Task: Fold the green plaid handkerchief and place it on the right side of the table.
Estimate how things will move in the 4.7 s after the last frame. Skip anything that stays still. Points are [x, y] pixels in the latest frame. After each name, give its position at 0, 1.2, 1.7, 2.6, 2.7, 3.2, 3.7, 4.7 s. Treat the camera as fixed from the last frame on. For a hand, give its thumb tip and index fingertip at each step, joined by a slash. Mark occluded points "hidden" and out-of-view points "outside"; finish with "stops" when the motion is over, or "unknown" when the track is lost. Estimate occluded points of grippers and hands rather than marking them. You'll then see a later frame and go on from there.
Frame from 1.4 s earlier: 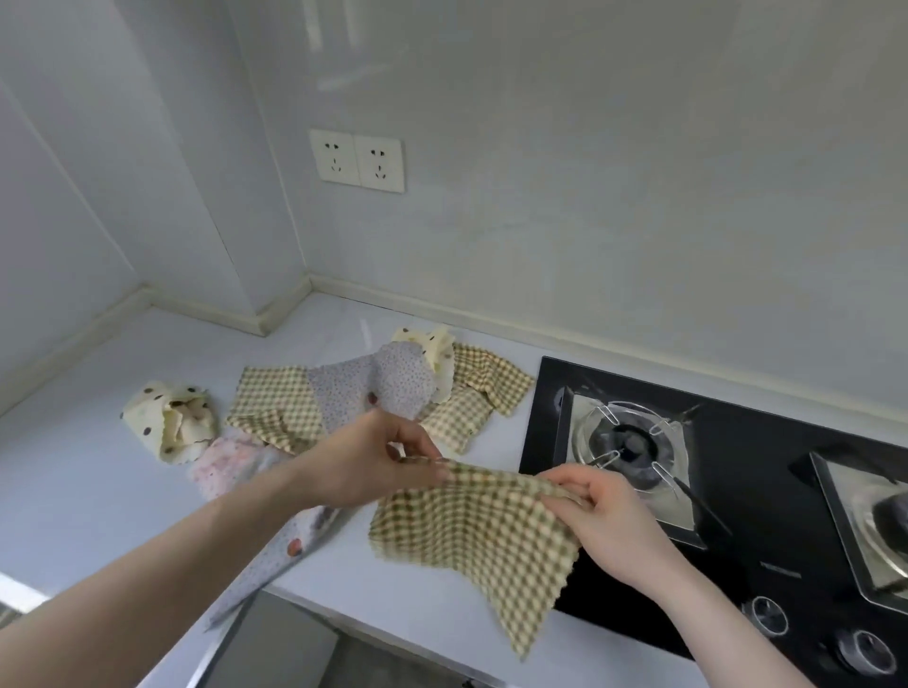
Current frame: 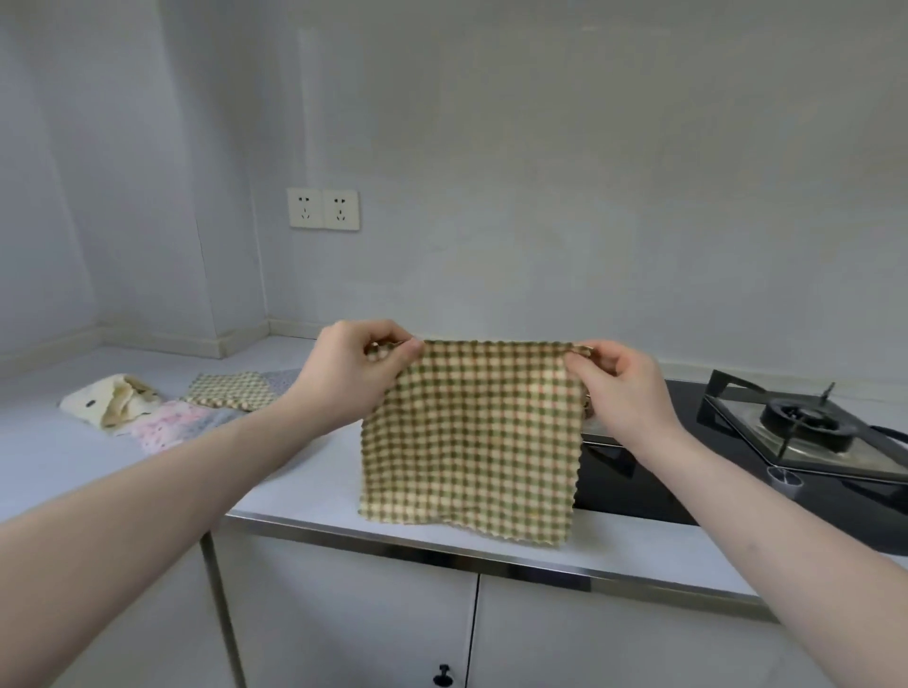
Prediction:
green plaid handkerchief: [474, 440] [497, 507] [492, 509] [459, 506] [449, 506] [436, 509] [436, 501] [427, 474]
left hand: [414, 341]/[414, 356] [438, 501]/[426, 498] [424, 458]/[407, 477] [390, 446]/[399, 453] [387, 444]/[398, 455] [380, 444]/[395, 457] [409, 482]/[412, 464] [372, 473]/[400, 469]
right hand: [568, 356]/[559, 364] [592, 512]/[575, 513] [577, 494]/[570, 474] [479, 432]/[486, 432] [452, 436]/[460, 436] [402, 459]/[408, 454] [461, 472]/[470, 457] [469, 491]/[461, 481]

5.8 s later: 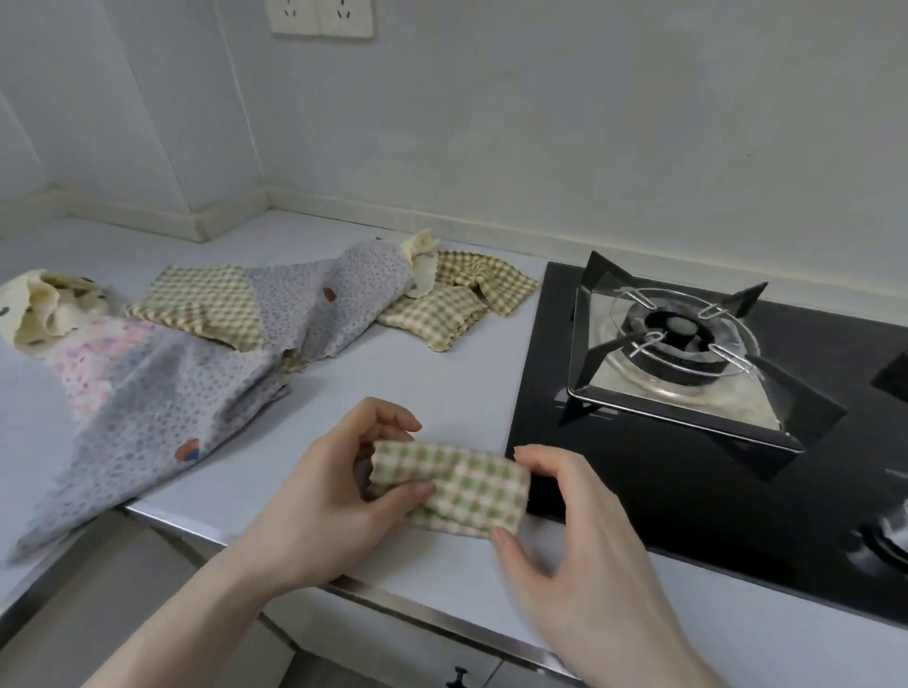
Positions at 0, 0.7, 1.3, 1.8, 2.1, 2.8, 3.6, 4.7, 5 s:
green plaid handkerchief: [457, 487] [692, 505] hidden hidden hidden hidden hidden hidden hidden
left hand: [426, 484]/[417, 434] [619, 488]/[596, 355] unknown
right hand: [492, 543]/[511, 468] outside/[799, 520] unknown

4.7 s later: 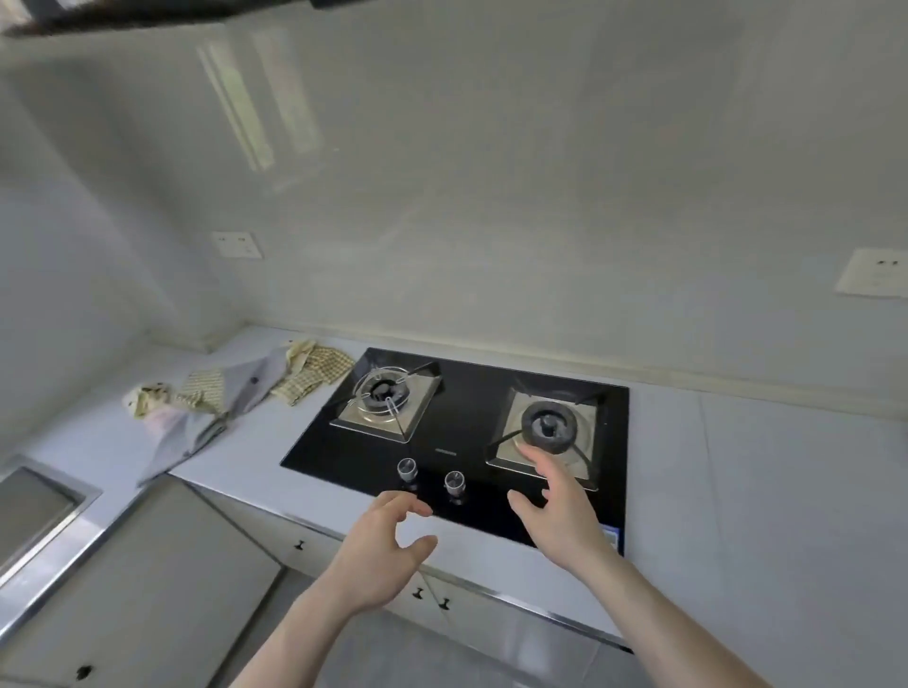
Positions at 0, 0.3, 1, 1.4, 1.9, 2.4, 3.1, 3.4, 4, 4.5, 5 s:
green plaid handkerchief: [203, 389] [203, 389] [203, 389] [203, 389] [203, 389] [200, 397] [198, 392] [180, 380] [147, 422] [198, 501] [243, 482]
left hand: [433, 534]/[432, 516] [295, 567]/[302, 540] [199, 493]/[202, 473] [182, 426]/[188, 414] [157, 413]/[169, 403] [182, 419]/[185, 415] [164, 420]/[177, 409] [128, 388]/[138, 373] [109, 417]/[93, 394] [139, 492]/[123, 494] [183, 473]/[156, 469]
right hand: [514, 491]/[519, 444] [382, 514]/[389, 460] [248, 453]/[248, 420] [245, 418]/[253, 391] [217, 404]/[224, 384] [232, 459]/[255, 437] [223, 452]/[242, 427] [218, 457]/[229, 431] [123, 474]/[154, 433] [165, 501]/[181, 504] [232, 471]/[231, 472]

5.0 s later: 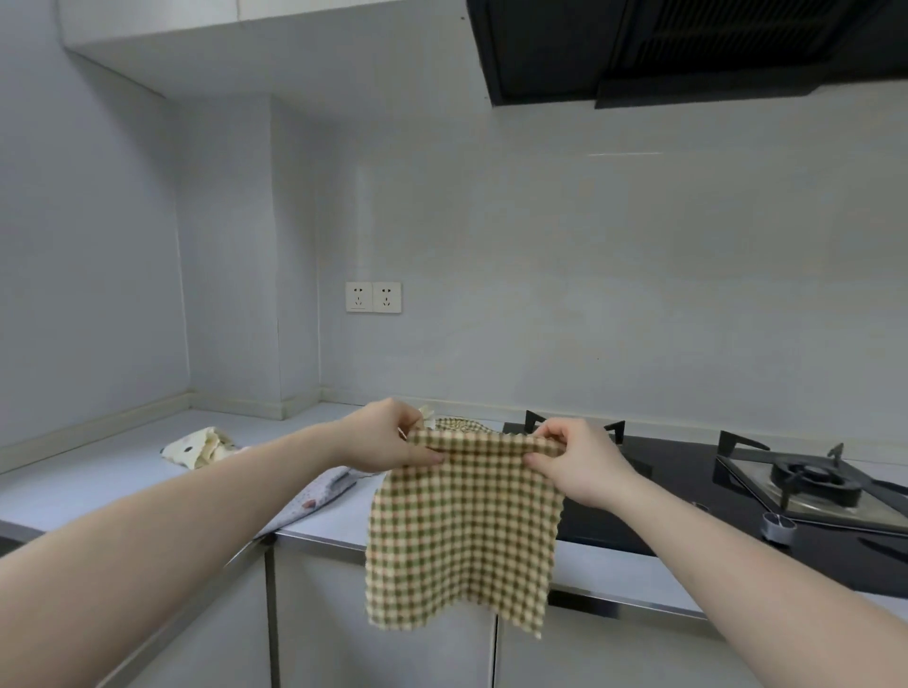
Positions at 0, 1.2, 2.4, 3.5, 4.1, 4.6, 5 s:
green plaid handkerchief: [461, 525] [492, 519] [491, 524] [461, 523] [467, 523] [459, 509] [455, 501]
left hand: [441, 459]/[405, 445] [438, 486]/[434, 492] [427, 488]/[416, 488] [403, 484]/[408, 478] [436, 493]/[431, 490] [426, 491]/[423, 485] [417, 496]/[426, 484]
right hand: [526, 457]/[531, 456] [553, 491]/[553, 475] [532, 497]/[543, 502] [438, 482]/[448, 457] [476, 487]/[491, 483] [474, 495]/[479, 485] [481, 496]/[482, 488]

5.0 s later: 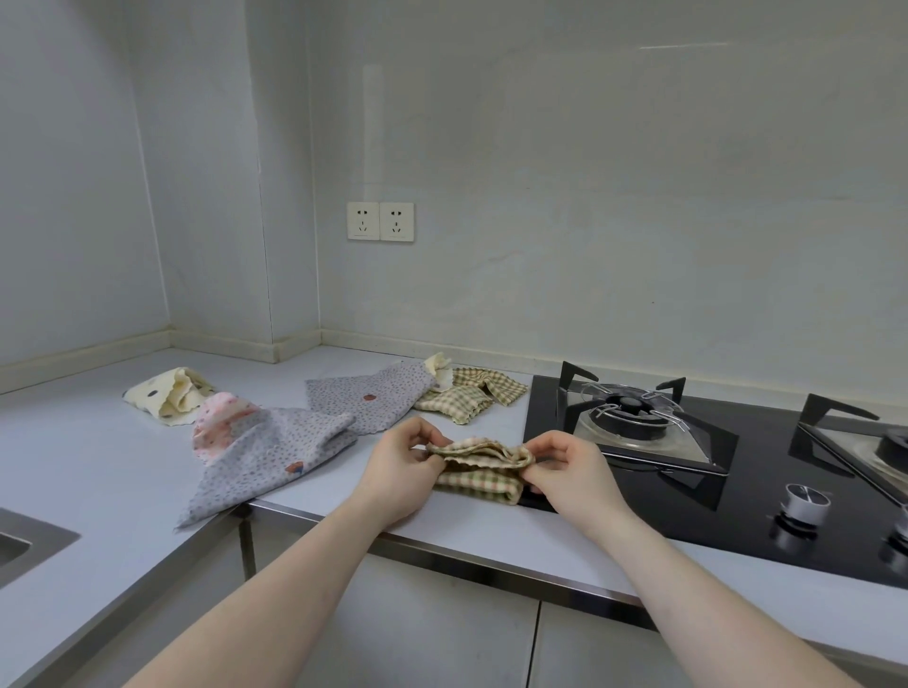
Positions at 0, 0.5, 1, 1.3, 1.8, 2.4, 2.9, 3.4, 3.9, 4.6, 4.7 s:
green plaid handkerchief: [480, 468] [476, 478] [481, 481] [479, 483] [483, 513] [587, 475] [881, 432] outside outside outside outside
left hand: [433, 463]/[445, 449] [445, 444]/[440, 463] [445, 460]/[446, 442] [442, 465]/[447, 449] [444, 469]/[444, 450] [523, 357]/[504, 365] [877, 214]/[865, 244] outside outside outside outside
right hand: [517, 467]/[519, 458] [515, 477]/[512, 490] [501, 485]/[516, 473] [501, 495]/[498, 455] [502, 505]/[495, 458] [640, 363]/[632, 336] outside outside outside outside outside

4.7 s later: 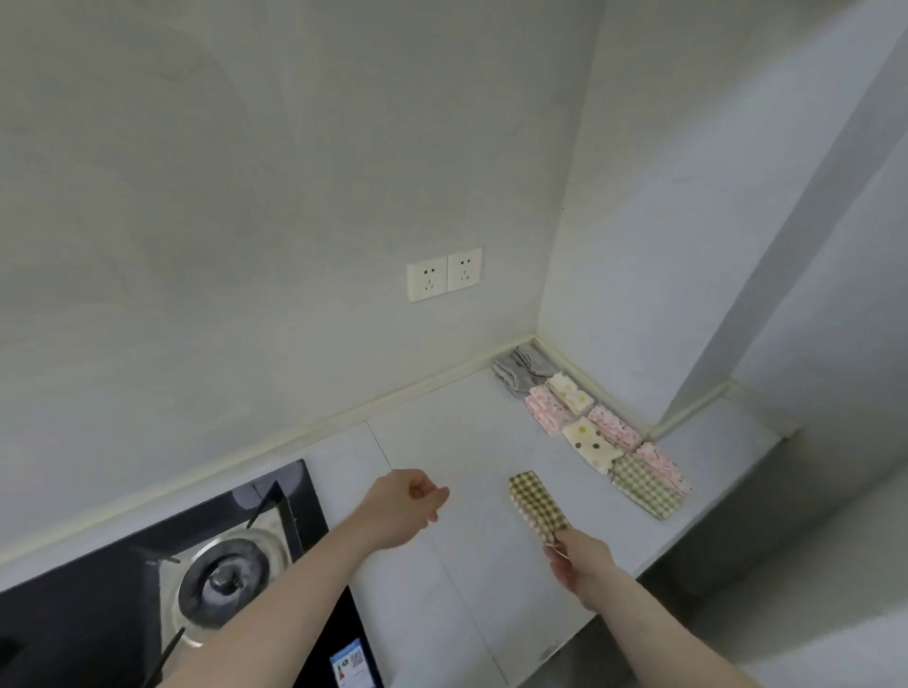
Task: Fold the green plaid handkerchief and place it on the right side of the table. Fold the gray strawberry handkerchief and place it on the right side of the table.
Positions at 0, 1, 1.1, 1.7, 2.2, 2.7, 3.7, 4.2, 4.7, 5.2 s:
green plaid handkerchief: [538, 508] [491, 390] [489, 389] [489, 389] [489, 389] hidden hidden hidden hidden hidden
left hand: [446, 487]/[436, 505] [422, 406]/[419, 426] [415, 410]/[414, 429] [377, 490]/[376, 498] outside unknown
right hand: [556, 539]/[553, 539] [507, 401]/[506, 396] [496, 413]/[485, 409] [453, 511]/[455, 491] outside/[154, 663] outside unknown

